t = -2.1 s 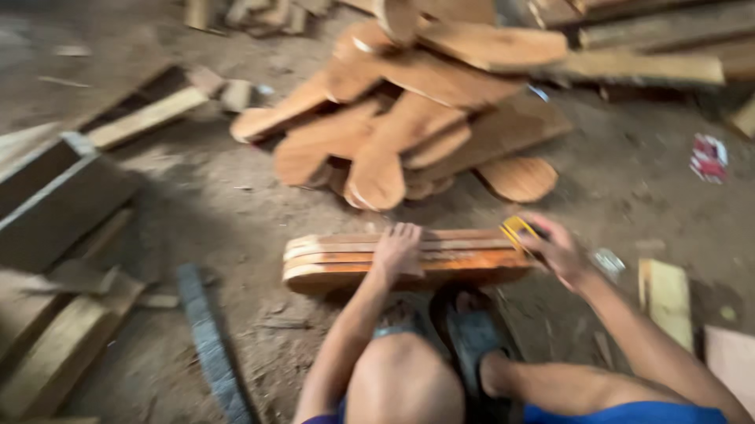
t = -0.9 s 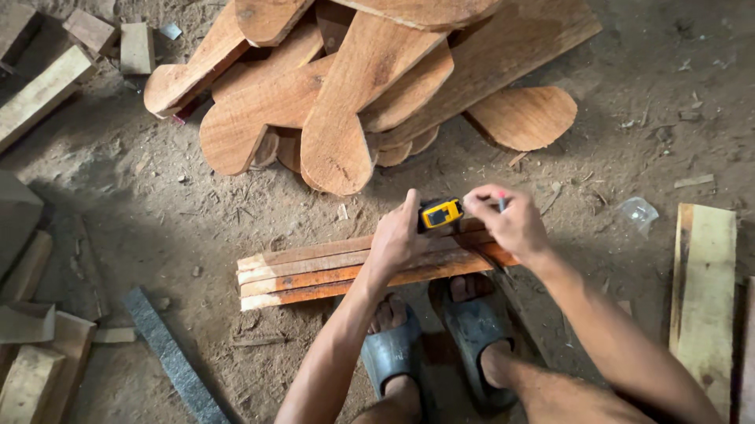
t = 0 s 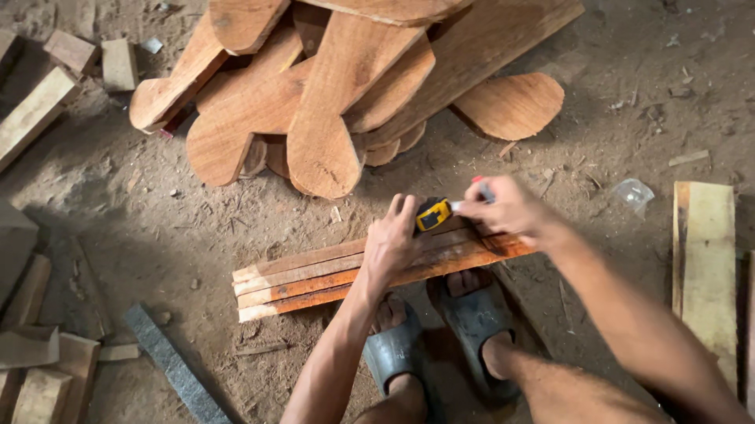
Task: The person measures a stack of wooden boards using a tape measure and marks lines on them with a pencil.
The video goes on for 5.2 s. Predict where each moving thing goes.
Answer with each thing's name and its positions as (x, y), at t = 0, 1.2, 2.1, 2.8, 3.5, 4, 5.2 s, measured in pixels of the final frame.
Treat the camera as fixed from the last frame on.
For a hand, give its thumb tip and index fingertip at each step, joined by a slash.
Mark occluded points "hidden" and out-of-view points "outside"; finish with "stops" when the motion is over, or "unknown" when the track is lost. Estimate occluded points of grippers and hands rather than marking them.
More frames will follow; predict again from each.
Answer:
yellow and black tape measure: (433, 216) (454, 222) (316, 260) (283, 267) stops
red and grey marking pencil: (484, 190) (551, 188) (553, 191) (582, 170) (373, 243) (369, 252) (372, 254)
left hand: (429, 232)/(419, 201) (477, 230)/(450, 216) (304, 267)/(319, 258) (260, 271)/(269, 274) (258, 277)/(273, 275) (260, 277)/(273, 278) (264, 277)/(273, 275)
right hand: (463, 205)/(472, 207) (524, 201)/(529, 195) (528, 204)/(535, 198) (553, 189)/(556, 186) (356, 248)/(351, 244) (354, 257)/(353, 254) (355, 259)/(356, 259)

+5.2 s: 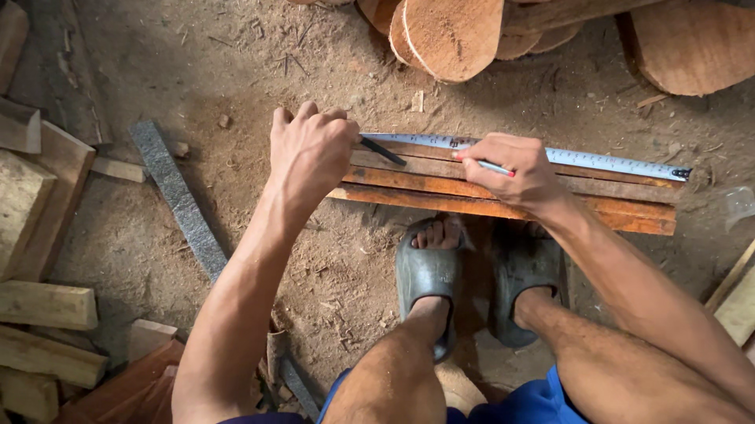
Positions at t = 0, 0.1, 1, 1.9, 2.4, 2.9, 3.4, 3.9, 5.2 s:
yellow and black tape measure: (357, 139) (357, 139) (361, 138) (362, 135) (350, 137) (352, 145) stops
red and grey marking pencil: (491, 166) (489, 168) (675, 169) (671, 194) (704, 204) (704, 203) (498, 173) (478, 172) (479, 174)
left hand: (338, 142)/(346, 144) (338, 143)/(348, 144) (355, 140)/(357, 139) (332, 138)/(342, 129) (324, 134)/(336, 127) (338, 151)/(337, 137) (337, 147)/(327, 139) stops
right hand: (467, 163)/(465, 164) (468, 166)/(465, 165) (642, 169)/(650, 155) (640, 195)/(652, 183) (661, 198)/(670, 185) (671, 187)/(679, 186) (476, 170)/(466, 164) (457, 168)/(455, 165) (457, 166)/(459, 170)

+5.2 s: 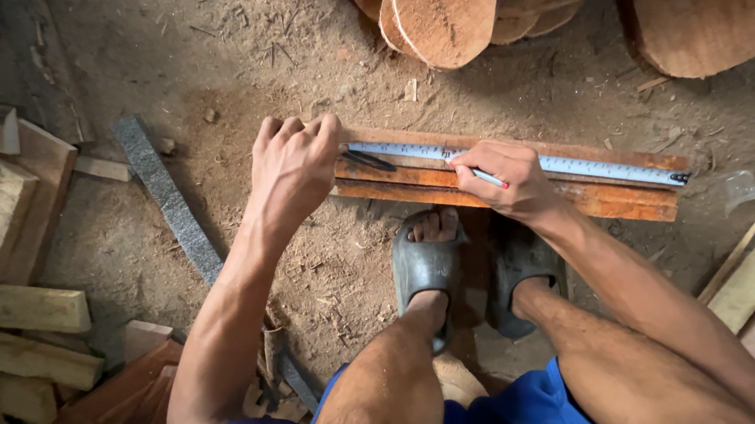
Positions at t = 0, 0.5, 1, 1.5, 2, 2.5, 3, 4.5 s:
yellow and black tape measure: (344, 148) (346, 151) (352, 152) (351, 174) (350, 166) (341, 161) (338, 162) (344, 166)
red and grey marking pencil: (484, 175) (487, 182) (719, 180) (727, 209) (718, 211) (521, 201) (478, 184) (514, 184)
left hand: (328, 146)/(327, 138) (327, 147)/(328, 140) (340, 150)/(340, 141) (334, 167)/(322, 164) (334, 162)/(338, 145) (333, 155)/(325, 147) (331, 157)/(332, 133) (334, 157)/(336, 143)
right hand: (461, 167)/(463, 172) (461, 179)/(464, 177) (676, 177)/(697, 160) (678, 207)/(695, 189) (670, 200)/(685, 198) (508, 192)/(490, 189) (455, 182)/(455, 179) (488, 186)/(483, 179)

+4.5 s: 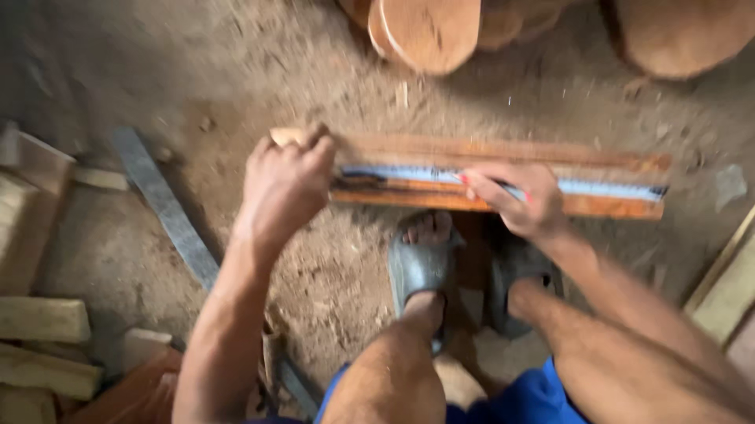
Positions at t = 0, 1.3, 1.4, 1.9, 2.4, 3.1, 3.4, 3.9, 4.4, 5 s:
yellow and black tape measure: (337, 173) (329, 186) (330, 181) (330, 181) (329, 183) (331, 183) (330, 182) (330, 182) (330, 181) (361, 230)
red and grey marking pencil: (501, 186) (686, 200) (686, 195) (597, 219) (465, 205) (465, 204) (463, 205) (461, 202) (477, 201) (561, 135)
left hand: (328, 165)/(329, 152) (316, 190)/(302, 189) (322, 188)/(306, 185) (322, 176)/(312, 176) (325, 185)/(313, 181) (324, 183)/(318, 180) (323, 184)/(319, 179) (328, 183)/(315, 180) (324, 180)/(316, 182) (328, 208)/(366, 197)
right hand: (476, 189)/(471, 183) (650, 199)/(673, 174) (650, 197)/(676, 174) (573, 206)/(562, 195) (447, 204)/(446, 198) (444, 199)/(443, 194) (442, 201)/(440, 196) (441, 197)/(440, 196) (458, 201)/(453, 196) (523, 194)/(542, 118)

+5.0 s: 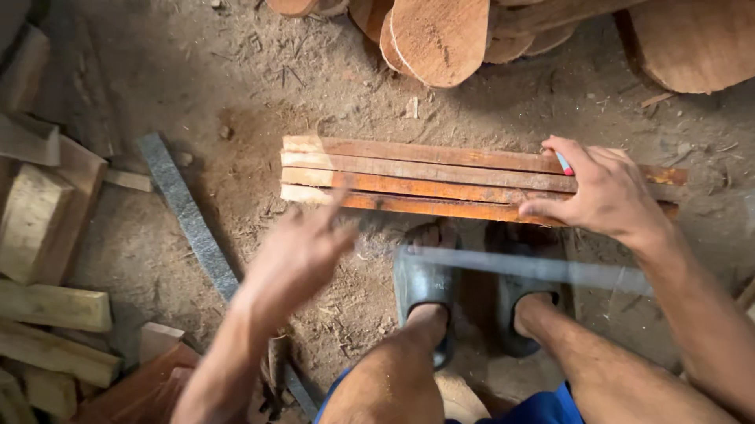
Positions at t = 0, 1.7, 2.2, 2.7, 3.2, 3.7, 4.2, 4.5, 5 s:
yellow and black tape measure: (360, 249) (490, 309) (487, 294) (485, 279) (406, 268) (552, 200) (635, 273) stops
red and grey marking pencil: (563, 161) (506, 193) (723, 258) outside outside (691, 246) (651, 242) (668, 201) (620, 181)
stack of four shaped wooden boards: (478, 180) (554, 249) outside outside hidden hidden hidden hidden hidden
shaped wooden board with rounded head: (440, 35) (440, 35) (440, 35) (440, 35) (440, 35) (440, 35) outside outside (359, 193)
left hand: (329, 227)/(367, 216) (415, 260)/(414, 259) unknown
right hand: (524, 218)/(545, 144) (511, 264)/(510, 206) (662, 299)/(714, 275) outside (716, 236)/outside (616, 178)/(537, 178) (639, 219)/(633, 240) (649, 199)/(651, 187) (582, 195)/(596, 176)

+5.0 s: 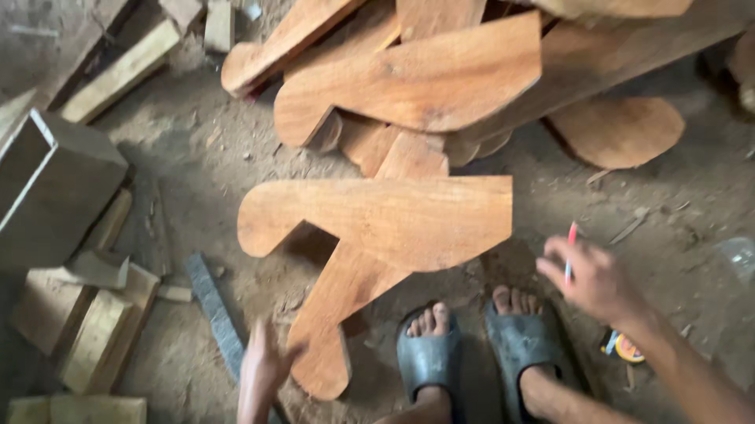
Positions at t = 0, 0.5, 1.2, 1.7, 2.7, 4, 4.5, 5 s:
red and grey marking pencil: (571, 252) (548, 221) (488, 148) (544, 265) hidden (509, 211) (532, 219) (545, 216)
shaped wooden board with rounded head: (360, 277) (348, 296) (348, 296) (369, 243) (434, 246) (429, 243) (426, 255) (460, 262)
shaped wooden board with rounded head: (395, 218) (404, 236) (395, 244) (396, 243) (434, 259) (429, 262) (425, 270) (457, 276)
shaped wooden board with rounded head: (425, 80) (425, 80) (425, 80) (425, 80) (422, 93) (418, 226) (409, 243) (443, 247)
left hand: (304, 344)/(270, 312) (313, 220)/(307, 219) (334, 329)/(311, 319) (379, 287)/(353, 268) (407, 267)/(407, 238) (375, 268)/(406, 198) (343, 270)/(350, 231) (429, 213)/(407, 163)
right hand: (541, 266)/(550, 250) (523, 224)/(521, 217) (464, 155)/(467, 144) (522, 263)/(518, 256) (512, 97)/(520, 89) (496, 280)/(498, 211) (532, 266)/(517, 229) (550, 274)/(539, 238)

